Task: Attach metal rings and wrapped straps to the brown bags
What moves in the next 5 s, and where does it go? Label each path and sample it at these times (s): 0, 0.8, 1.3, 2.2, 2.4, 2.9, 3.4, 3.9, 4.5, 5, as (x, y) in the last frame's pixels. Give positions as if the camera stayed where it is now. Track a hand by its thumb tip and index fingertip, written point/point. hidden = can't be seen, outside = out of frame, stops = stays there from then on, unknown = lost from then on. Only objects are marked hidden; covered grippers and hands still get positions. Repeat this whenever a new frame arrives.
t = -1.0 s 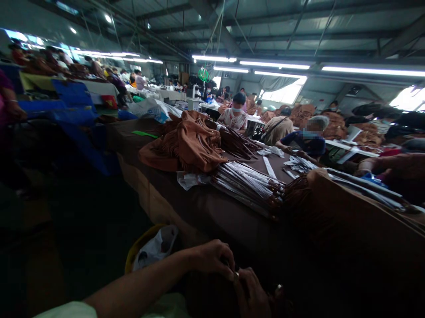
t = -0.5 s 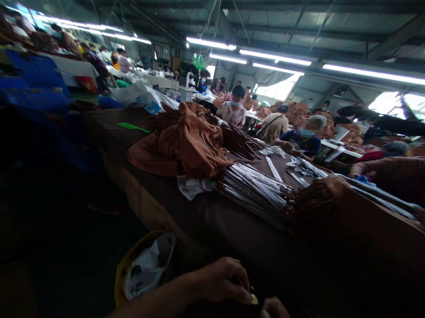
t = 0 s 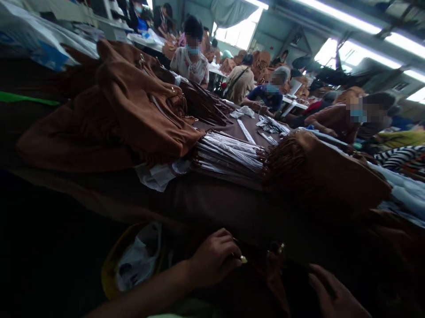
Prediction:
brown suede bag: (269, 278) (276, 297) (280, 311) (259, 302) (255, 314) (259, 304) (257, 307) (255, 306) stops
gold metal ring: (243, 260) (266, 288) (269, 279) (263, 259) (261, 255) (264, 254) (260, 256) stops
left hand: (243, 263)/(241, 260) (272, 299)/(263, 288) (274, 288)/(267, 276) (260, 266)/(250, 254) (260, 266)/(250, 257) (259, 279)/(252, 258) (264, 286)/(251, 263) (260, 282)/(252, 259) (261, 280)/(250, 260) (264, 283)/(252, 256)
right hand: (312, 276)/(309, 269) (304, 262)/(302, 256) (299, 275)/(302, 255) (271, 262)/(265, 257) (271, 272)/(266, 262) (269, 265)/(262, 248) (263, 267)/(258, 250) (261, 264)/(255, 248) (263, 263)/(254, 245) (260, 262)/(253, 247)

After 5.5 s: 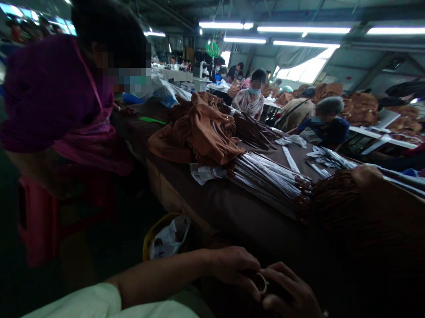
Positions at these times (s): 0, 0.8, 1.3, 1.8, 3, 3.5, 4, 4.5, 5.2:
brown suede bag: (232, 299) (213, 245) (214, 241) (214, 241) (241, 287) (239, 289) (238, 291) (241, 296) (242, 294)
gold metal ring: (260, 283) (265, 271) (262, 251) hidden (252, 236) (252, 238) (253, 240) (257, 250) (255, 244)
white-wrapped brown strap: hidden hidden hidden (264, 182) (274, 269) (272, 272) (273, 276) (275, 278) (279, 280)
left hand: (258, 306)/(256, 282) (264, 285)/(266, 265) (258, 265)/(254, 251) (252, 259)/(252, 253) (253, 245)/(252, 239) (252, 249)/(255, 239) (253, 250)/(258, 240) (256, 261)/(261, 245) (254, 252)/(254, 248)

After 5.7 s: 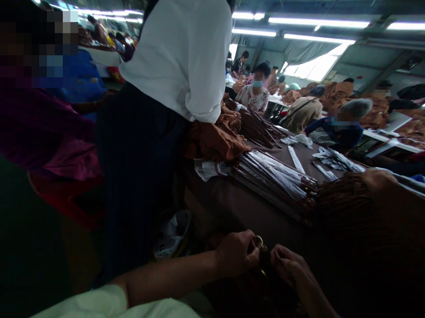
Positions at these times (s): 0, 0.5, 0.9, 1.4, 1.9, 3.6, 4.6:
brown suede bag: (244, 293) (245, 296) (244, 297) (243, 301) (246, 306) hidden (252, 303)
gold metal ring: (257, 242) (259, 245) (259, 245) (259, 250) (257, 249) hidden (263, 258)
white-wrapped brown strap: (286, 281) (286, 286) (289, 288) (291, 293) (287, 293) hidden (285, 293)
left hand: (257, 251)/(257, 247) (262, 255)/(259, 251) (260, 256)/(257, 250) (261, 261)/(258, 253) (265, 266)/(257, 255) (217, 239)/(216, 232) (262, 269)/(261, 259)
right hand: (277, 257)/(277, 268) (266, 260)/(266, 270) (266, 256)/(264, 267) (270, 260)/(267, 265) (270, 271)/(264, 262) (243, 218)/(238, 217) (265, 252)/(269, 265)

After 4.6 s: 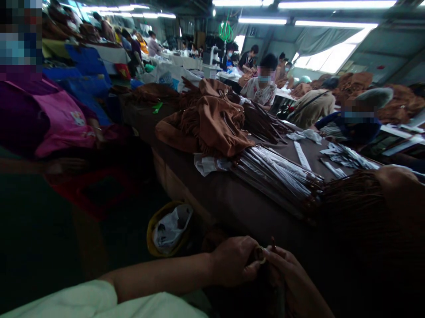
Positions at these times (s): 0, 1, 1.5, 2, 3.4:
brown suede bag: (246, 299) (244, 302) (244, 299) (239, 298) (254, 308)
gold metal ring: (260, 255) (257, 252) (256, 247) stops
white-wrapped brown strap: (280, 292) (278, 297) (280, 300) (272, 296) hidden
left hand: (258, 266)/(257, 256) (258, 263)/(257, 253) (254, 257)/(254, 250) (252, 256)/(253, 250) (250, 256)/(251, 249)
right hand: (261, 249)/(265, 262) (260, 255)/(259, 261) (269, 256)/(261, 257) (259, 254)/(257, 265) (237, 294)/(230, 300)

